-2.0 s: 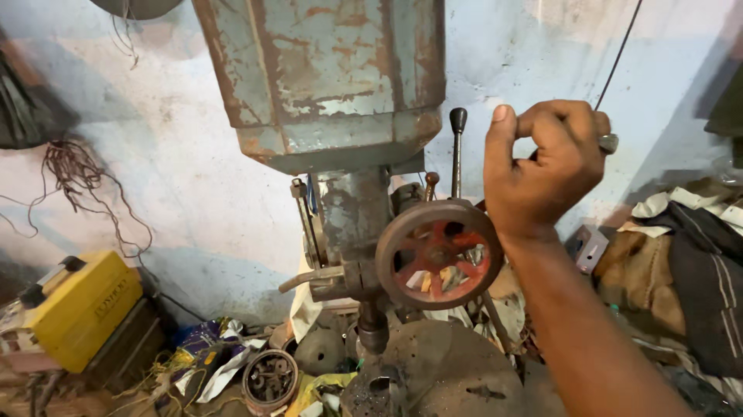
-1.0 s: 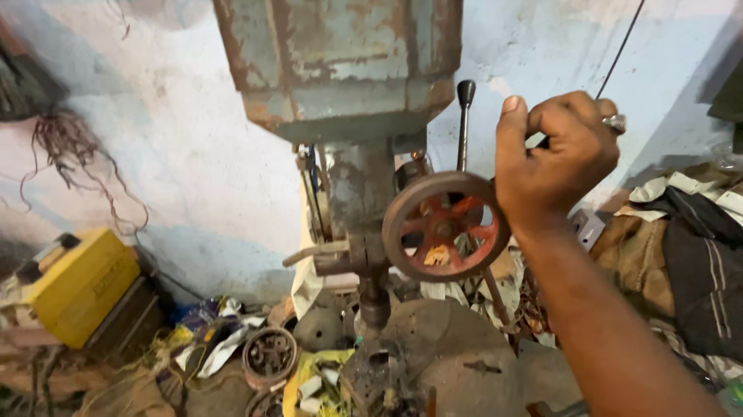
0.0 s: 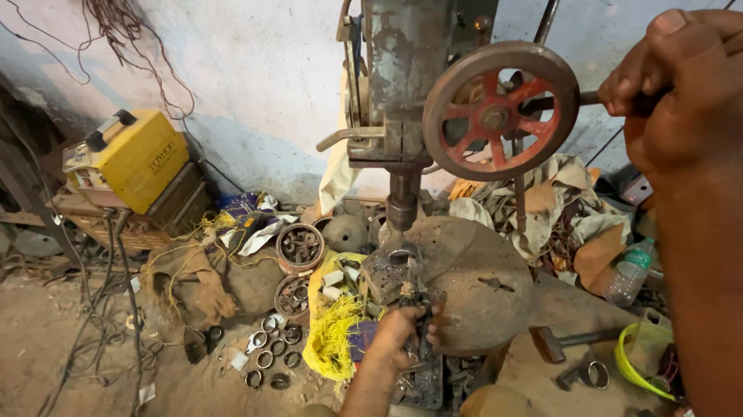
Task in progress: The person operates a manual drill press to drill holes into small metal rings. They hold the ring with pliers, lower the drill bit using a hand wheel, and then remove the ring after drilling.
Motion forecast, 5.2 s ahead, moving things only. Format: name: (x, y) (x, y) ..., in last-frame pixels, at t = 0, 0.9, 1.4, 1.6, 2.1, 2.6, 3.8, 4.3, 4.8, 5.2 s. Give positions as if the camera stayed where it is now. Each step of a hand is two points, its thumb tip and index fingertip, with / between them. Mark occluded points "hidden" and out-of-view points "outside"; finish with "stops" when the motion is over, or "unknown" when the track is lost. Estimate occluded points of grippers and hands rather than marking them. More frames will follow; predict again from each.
drill press feed lever: (590, 98) (592, 100) (590, 114) (590, 114) (591, 114) (593, 110) (595, 108) (559, 174) (571, 160) (606, 55)
right hand: (666, 41)/(649, 97) (684, 54)/(665, 108) (674, 77)/(669, 135) (672, 81)/(668, 138) (673, 78)/(664, 133) (678, 68)/(665, 122) (688, 74)/(670, 129) (593, 209)/(595, 242) (638, 180)/(631, 215) outside/(678, 36)

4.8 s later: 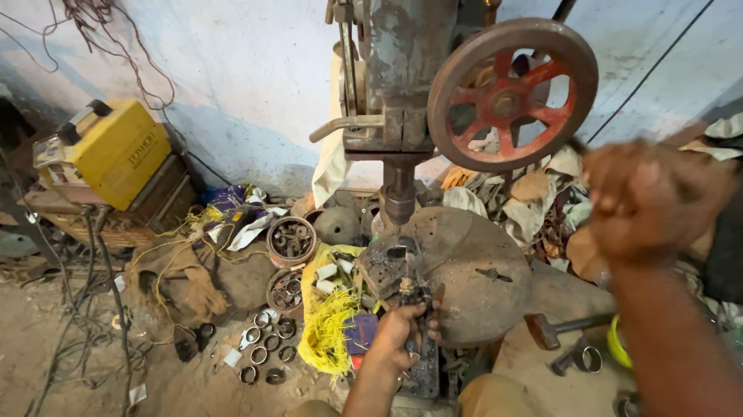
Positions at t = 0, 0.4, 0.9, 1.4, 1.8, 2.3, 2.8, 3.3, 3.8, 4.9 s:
drill press feed lever: (579, 148) (609, 37) (600, 112) (567, 165) (595, 125) (610, 94) (564, 165) (567, 167) (556, 164) (533, 179)
right hand: (651, 168)/(642, 205) outside/(685, 16) (697, 73)/(676, 139) (627, 208)/(611, 242) (667, 119)/(654, 167) (656, 98)/(650, 134) (627, 186)/(599, 216) (617, 218)/(597, 238) (522, 217)/(526, 217) (502, 209)/(507, 191)

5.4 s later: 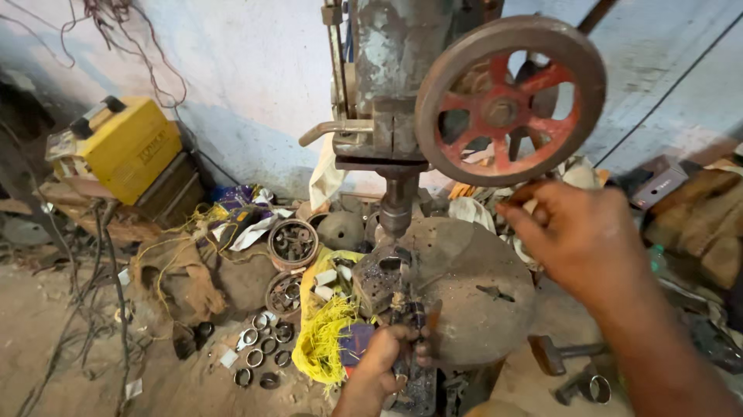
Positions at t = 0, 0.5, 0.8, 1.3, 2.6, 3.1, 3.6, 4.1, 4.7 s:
drill press feed lever: (543, 188) (542, 177) (554, 163) (533, 158) stops
left hand: (415, 333)/(423, 328) (412, 327)/(419, 323) (411, 323)/(418, 318) (415, 319)/(424, 325) (413, 319)/(422, 322) stops
right hand: (502, 209)/(525, 203) (508, 206)/(520, 191) (517, 196)/(530, 172) (505, 206)/(519, 181) (501, 207)/(526, 176) (500, 206)/(527, 171) (501, 208)/(523, 177) (504, 206)/(531, 176) (504, 208)/(529, 182)

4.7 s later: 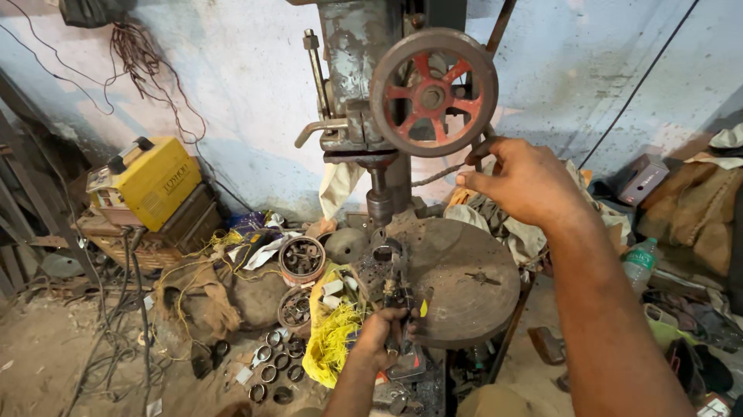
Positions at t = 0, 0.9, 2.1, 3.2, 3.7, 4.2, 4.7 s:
right hand: (459, 181)/(482, 162) (463, 184)/(483, 162) (470, 198)/(488, 180) (472, 191)/(483, 183) (482, 194)/(480, 180) (482, 186)/(482, 180) (474, 193)/(479, 183)

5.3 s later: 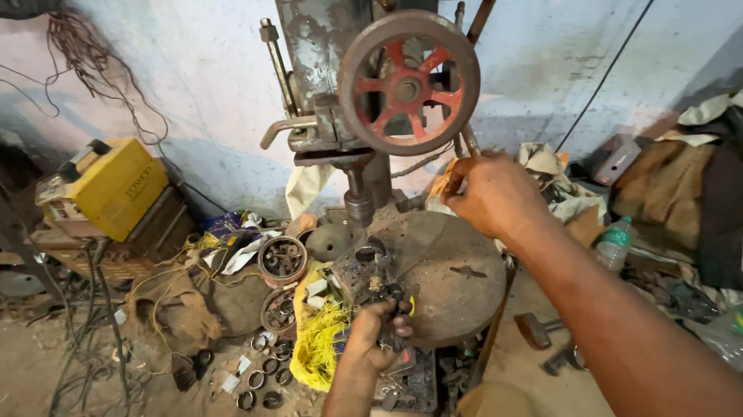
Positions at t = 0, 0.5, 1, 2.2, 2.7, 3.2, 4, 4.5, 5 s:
drill press feed lever: (470, 141) (468, 139) (466, 141) (489, 84) hidden hidden (513, 108) (504, 134) (501, 135)
locking pliers: (384, 301) (383, 301) (376, 300) (382, 297) (373, 335) (365, 375) hidden hidden (370, 381)
metal ring: (368, 251) (367, 250) (370, 252) (367, 251) (365, 270) (371, 315) hidden hidden (381, 346)
left hand: (392, 302)/(398, 300) (388, 303)/(396, 301) (383, 313)/(387, 311) (396, 294)/(398, 295) (384, 365)/(388, 361) (375, 410)/(375, 403) unknown
right hand: (450, 202)/(457, 185) (449, 202)/(456, 189) (441, 180)/(445, 173) (504, 42)/(525, 53) unknown

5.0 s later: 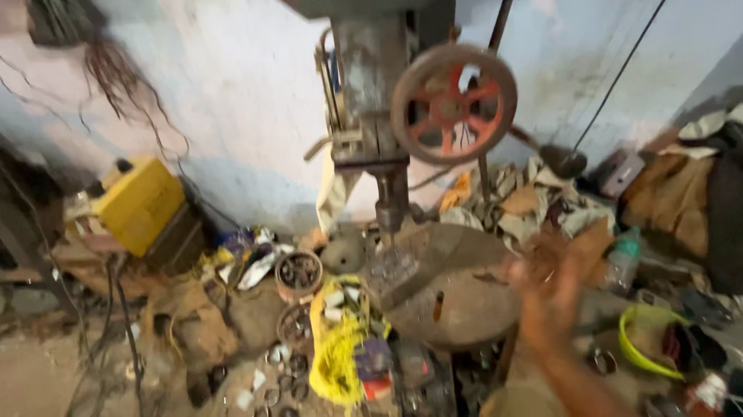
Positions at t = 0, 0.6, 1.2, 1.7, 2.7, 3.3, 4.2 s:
locking pliers: (397, 388) outside outside outside outside outside (399, 404)
metal ring: (406, 353) (419, 369) (447, 384) (446, 383) (450, 386) (470, 376) (453, 391)
left hand: (418, 401)/(419, 394) outside outside/(414, 416) outside/(403, 407) outside outside outside/(396, 415)
right hand: (518, 267)/(537, 239) (446, 407)/(456, 378) (453, 400)/(459, 374) (454, 399)/(463, 371) (456, 402)/(466, 368) (489, 379)/(496, 362) (468, 391)/(466, 378)

